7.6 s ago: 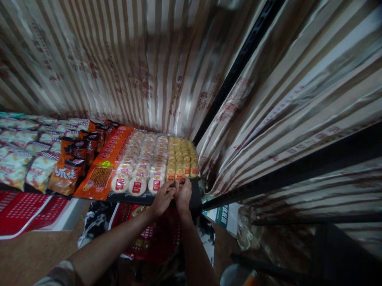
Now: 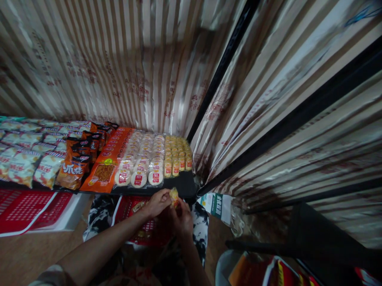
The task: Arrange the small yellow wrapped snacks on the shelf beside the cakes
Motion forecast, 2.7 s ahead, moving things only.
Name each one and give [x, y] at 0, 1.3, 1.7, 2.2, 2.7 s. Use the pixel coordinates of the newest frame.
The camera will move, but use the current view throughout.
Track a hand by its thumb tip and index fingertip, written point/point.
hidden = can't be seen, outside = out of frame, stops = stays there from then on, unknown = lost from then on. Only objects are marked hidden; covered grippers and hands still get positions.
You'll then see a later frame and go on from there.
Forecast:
small yellow wrapped snack: [174, 197] [185, 173] [186, 169] stops
left hand: [172, 200]/[173, 197] [182, 187]/[181, 177] [179, 185]/[177, 175] stops
right hand: [172, 206]/[176, 199] [184, 177]/[187, 174] [184, 172]/[188, 170] [183, 170]/[187, 168] [183, 171]/[186, 166]

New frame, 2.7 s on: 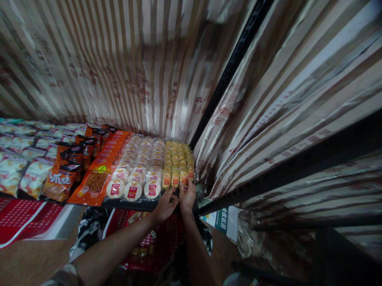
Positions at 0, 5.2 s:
left hand: [176, 200]/[176, 187] [144, 226]/[149, 226]
right hand: [183, 183]/[187, 177] [151, 239]/[145, 227]

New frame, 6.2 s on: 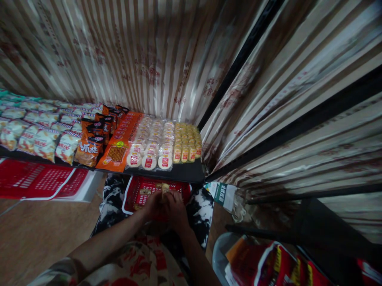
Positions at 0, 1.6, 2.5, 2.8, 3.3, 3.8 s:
small yellow wrapped snack: [165, 190] [178, 186] [177, 182] [184, 176] [194, 166] [199, 160]
right hand: [167, 201]/[164, 194] [185, 190]/[182, 187] [178, 189]/[182, 181] [184, 184]/[188, 176] [193, 174]/[199, 167] [194, 169]/[203, 163]

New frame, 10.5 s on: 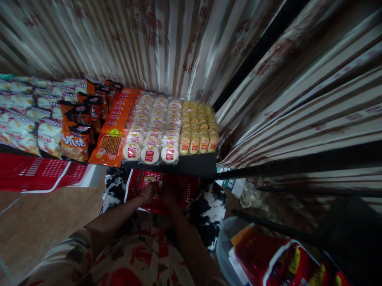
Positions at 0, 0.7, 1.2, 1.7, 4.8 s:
small yellow wrapped snack: hidden hidden [159, 193] [158, 193] [175, 183]

